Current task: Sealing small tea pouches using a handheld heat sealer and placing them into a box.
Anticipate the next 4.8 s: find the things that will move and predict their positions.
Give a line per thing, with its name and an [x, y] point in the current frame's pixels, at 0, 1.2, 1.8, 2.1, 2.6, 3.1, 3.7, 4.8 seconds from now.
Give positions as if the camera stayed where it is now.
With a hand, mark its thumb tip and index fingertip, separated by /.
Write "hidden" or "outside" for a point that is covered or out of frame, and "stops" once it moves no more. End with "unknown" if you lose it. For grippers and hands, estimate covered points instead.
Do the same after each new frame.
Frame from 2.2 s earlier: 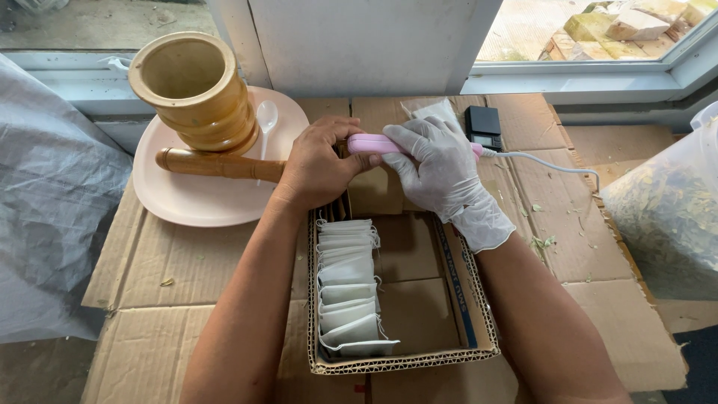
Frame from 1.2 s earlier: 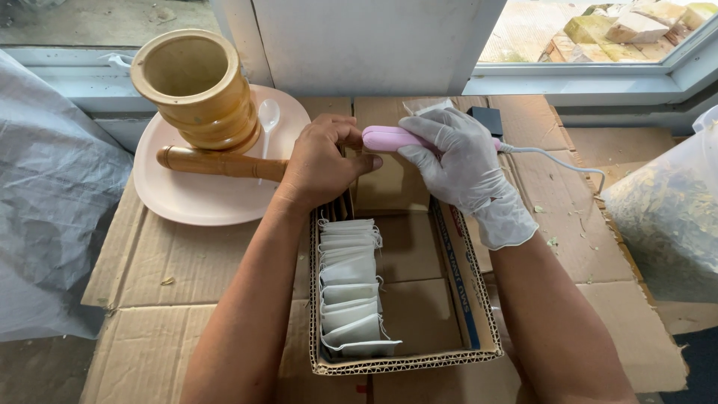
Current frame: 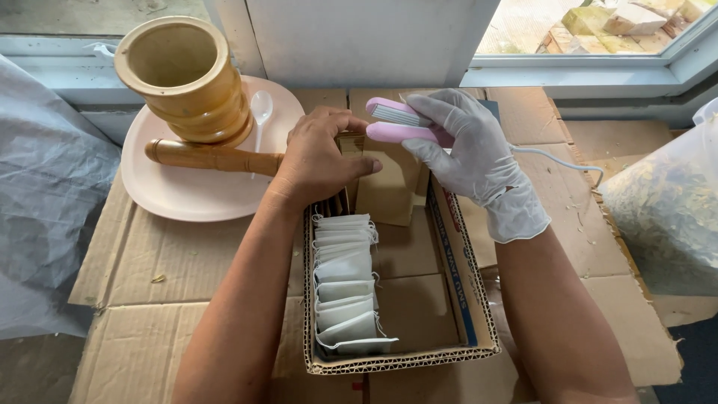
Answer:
pink handheld heat sealer: [426, 127] [434, 132] [516, 150] [594, 180] [645, 188] [620, 205] [619, 195] [587, 225]
brown paper pouch: [388, 186] [383, 183] [379, 168] [379, 168] [379, 168] [379, 168] [379, 168] [387, 183]
left hand: [374, 165]/[367, 131] [355, 136]/[357, 129] [429, 158]/[426, 121] [477, 184]/[478, 152] [527, 190]/[530, 172] [527, 204]/[521, 190] [541, 196]/[536, 186] [374, 174]/[374, 139]
right hand: [403, 144]/[407, 101] [408, 144]/[414, 106] [445, 168]/[448, 123] [495, 193]/[503, 146] [547, 209]/[563, 175] [532, 222]/[549, 200] [543, 195]/[558, 158] [407, 163]/[404, 143]

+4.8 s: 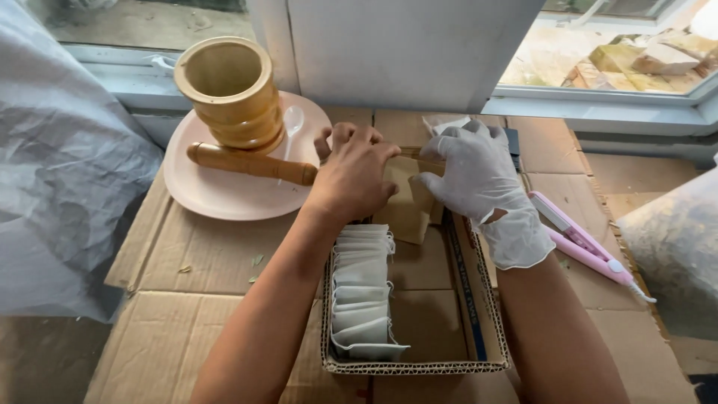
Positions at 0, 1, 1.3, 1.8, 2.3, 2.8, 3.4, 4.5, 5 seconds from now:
brown paper pouch: [405, 200] [412, 190] [416, 191] [415, 191] [411, 192] [408, 191] [405, 186] [414, 188] [422, 196]
left hand: [393, 189]/[396, 157] [393, 178]/[402, 156] [408, 166]/[424, 161] [391, 180]/[397, 173] [398, 166]/[405, 171] [388, 190]/[391, 177] [382, 188]/[384, 168] [394, 166]/[409, 163] [398, 183]/[409, 150]
right hand: [426, 182]/[424, 163] [451, 176]/[443, 173] [443, 174]/[432, 130] [442, 179]/[429, 142] [434, 179]/[424, 155] [428, 205]/[437, 184] [425, 199]/[439, 174] [423, 201]/[416, 184] [424, 200]/[412, 162]

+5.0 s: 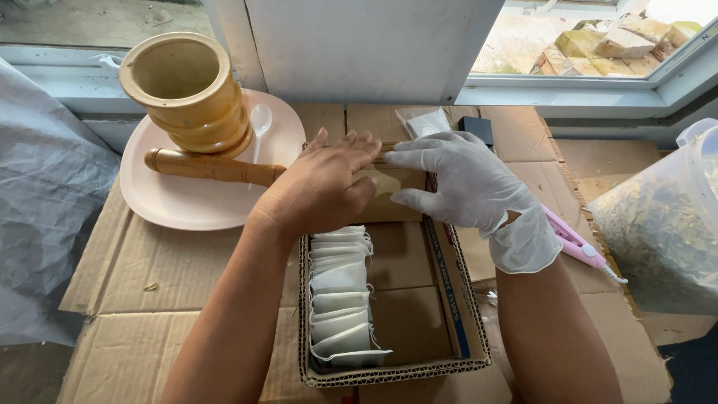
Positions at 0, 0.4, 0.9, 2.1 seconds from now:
left hand: [369, 182]/[379, 147] [423, 170]/[406, 131] [496, 200]/[469, 158] [335, 215]/[336, 208]
right hand: [397, 198]/[383, 159] [408, 192]/[406, 147] [467, 196]/[473, 174] [376, 217]/[369, 197]

